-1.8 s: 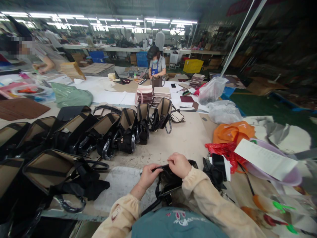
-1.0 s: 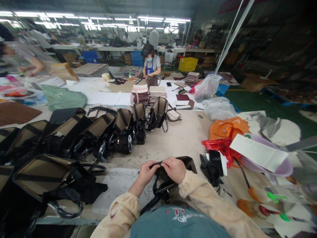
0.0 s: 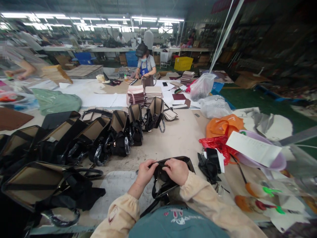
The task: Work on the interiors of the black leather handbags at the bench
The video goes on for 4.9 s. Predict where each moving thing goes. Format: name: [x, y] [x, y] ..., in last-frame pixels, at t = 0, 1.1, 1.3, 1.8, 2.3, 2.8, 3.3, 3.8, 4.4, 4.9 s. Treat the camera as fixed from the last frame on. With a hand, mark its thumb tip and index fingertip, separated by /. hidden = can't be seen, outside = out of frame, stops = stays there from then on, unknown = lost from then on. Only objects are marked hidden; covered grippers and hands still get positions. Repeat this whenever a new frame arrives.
left hand: [157, 164]/[158, 165] [157, 163]/[158, 161] [157, 163]/[159, 162] [157, 163]/[159, 162] [157, 163]/[159, 163] [163, 161]/[165, 160] [163, 159]/[164, 160] [163, 159]/[164, 161] [167, 161]/[168, 159] [168, 158]/[167, 160]
right hand: [164, 166]/[165, 167] [169, 160]/[172, 164] [169, 160]/[172, 163] [169, 159]/[172, 161] [169, 158]/[172, 161] [170, 158]/[172, 160] [173, 158]/[175, 160] [173, 157]/[175, 159] [173, 157]/[175, 158] [177, 157]/[179, 159]

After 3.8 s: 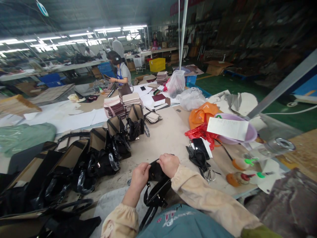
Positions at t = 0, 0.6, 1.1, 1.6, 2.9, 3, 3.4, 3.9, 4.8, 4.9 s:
left hand: [150, 166]/[152, 167] [153, 166]/[155, 163] [154, 162]/[155, 164] [155, 162]/[155, 165] [159, 159]/[160, 161] [159, 159]/[160, 161] [161, 159]/[162, 159] [163, 156]/[164, 157] [167, 158]/[167, 155] [168, 156]/[169, 156]
right hand: [158, 161]/[161, 162] [158, 160]/[161, 161] [162, 159]/[165, 160] [162, 158]/[165, 158] [168, 156]/[168, 157] [167, 156]/[168, 157] [167, 156]/[168, 157] [172, 156]/[169, 149] [172, 155]/[171, 155] [172, 155]/[171, 155]

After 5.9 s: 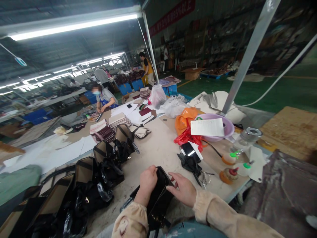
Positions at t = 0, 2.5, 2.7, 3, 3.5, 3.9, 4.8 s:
black leather handbag: [159, 195] [141, 186] [139, 184] [148, 198] [156, 202] [152, 204] [152, 201]
right hand: [168, 188]/[168, 174] [163, 173]/[151, 168] [156, 169]/[145, 167] [160, 174]/[152, 176] [165, 184]/[153, 176] [157, 190]/[153, 185] [156, 187]/[154, 182]

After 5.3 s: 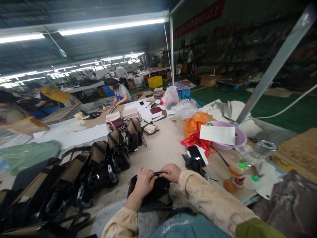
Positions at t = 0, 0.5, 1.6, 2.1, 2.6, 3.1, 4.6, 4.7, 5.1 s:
left hand: [156, 177]/[155, 180] [155, 175]/[155, 179] [156, 175]/[155, 179] [156, 174]/[154, 178] [156, 176]/[154, 179] [155, 174]/[154, 177] [146, 176]/[146, 180] stops

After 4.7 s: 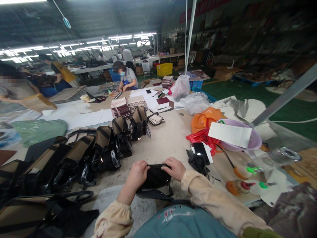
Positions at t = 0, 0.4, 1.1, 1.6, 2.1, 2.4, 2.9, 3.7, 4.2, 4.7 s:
black leather handbag: [156, 179] [155, 179] [156, 179] [156, 179] [155, 181] [155, 181] [153, 184] [154, 188] [156, 188] [155, 183]
left hand: [149, 167]/[148, 170] [148, 166]/[148, 170] [148, 166]/[147, 170] [148, 167]/[147, 171] [148, 168]/[147, 172] [148, 169]/[147, 173] [147, 172]/[146, 176] [148, 172]/[148, 176] stops
right hand: [163, 168]/[162, 166] [161, 167]/[161, 166] [166, 165]/[164, 166] [167, 166]/[166, 168] [168, 166]/[168, 170] [170, 169]/[168, 169] [169, 171]/[167, 171] [171, 174]/[169, 176] [174, 173]/[169, 174] [173, 171]/[169, 172]

